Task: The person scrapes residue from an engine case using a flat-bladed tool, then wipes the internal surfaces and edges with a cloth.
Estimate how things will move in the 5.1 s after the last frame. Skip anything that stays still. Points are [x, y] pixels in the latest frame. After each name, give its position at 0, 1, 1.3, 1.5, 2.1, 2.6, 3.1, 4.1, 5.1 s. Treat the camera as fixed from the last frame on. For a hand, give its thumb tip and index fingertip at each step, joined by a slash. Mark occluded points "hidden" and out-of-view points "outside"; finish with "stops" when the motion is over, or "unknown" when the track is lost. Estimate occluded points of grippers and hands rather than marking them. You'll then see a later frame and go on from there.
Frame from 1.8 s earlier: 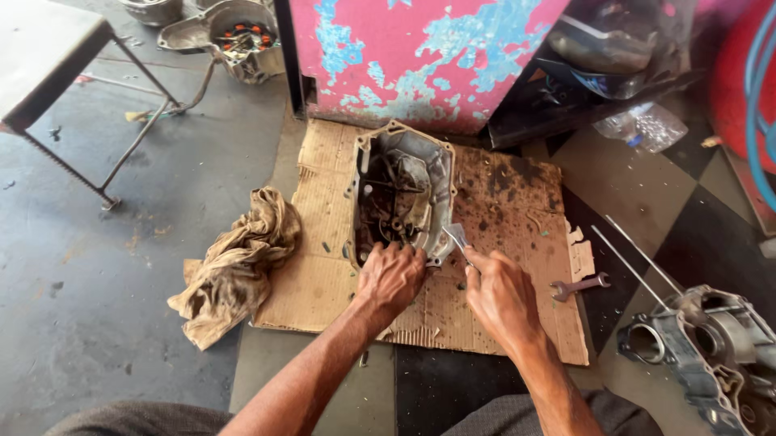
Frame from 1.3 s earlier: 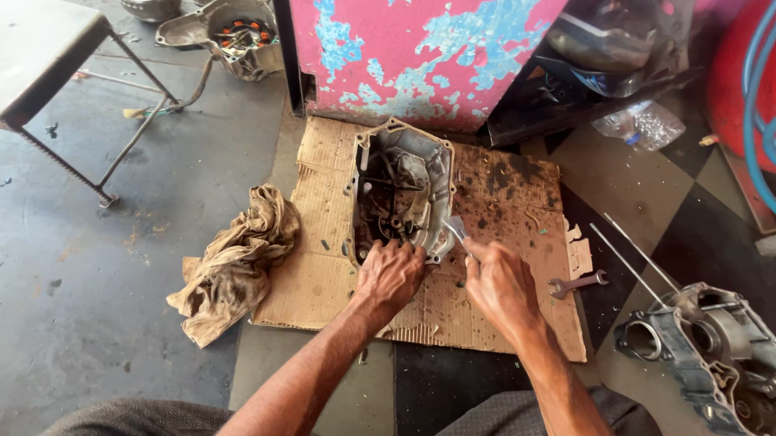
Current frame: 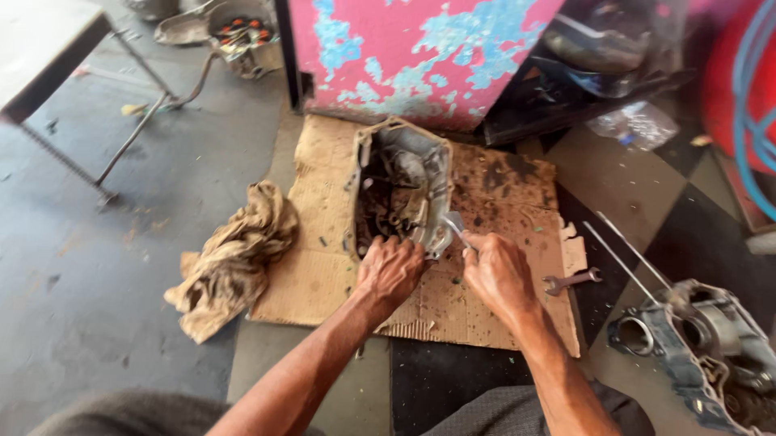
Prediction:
right hand: [473, 254]/[469, 241] [471, 264]/[470, 248] [472, 258]/[471, 245] [470, 255]/[467, 242] [469, 251]/[469, 237] [464, 245]/[461, 230] [478, 267]/[480, 255] [469, 253]/[469, 239] [472, 264]/[465, 245]

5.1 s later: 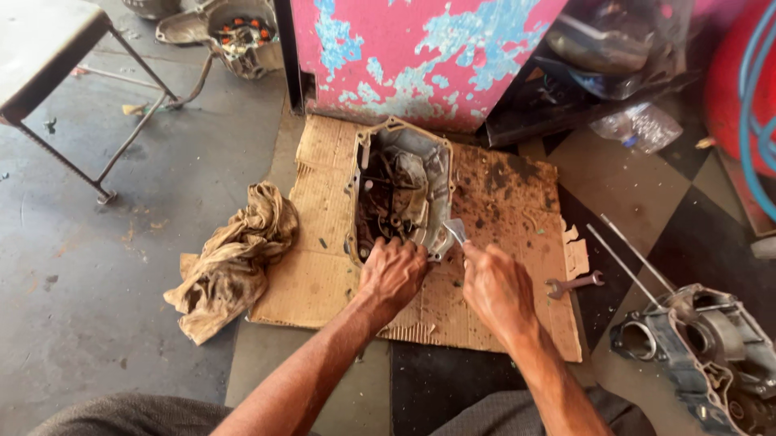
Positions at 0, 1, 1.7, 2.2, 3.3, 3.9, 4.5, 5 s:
flat-bladed metal scraper: [460, 239] [459, 235] [462, 232] [467, 245] [462, 229] [464, 225] [462, 221] [461, 181]
left hand: [414, 267]/[423, 243] [417, 273]/[415, 254] [413, 272]/[420, 246] [413, 268]/[420, 242] [418, 274]/[416, 258] [411, 266]/[420, 242] stops
right hand: [477, 265]/[470, 245] [479, 261]/[473, 241] [484, 261]/[476, 241] [485, 273]/[480, 253] [482, 257]/[475, 237] [482, 247]/[474, 234] [477, 244]/[473, 230] [466, 200]/[464, 213]

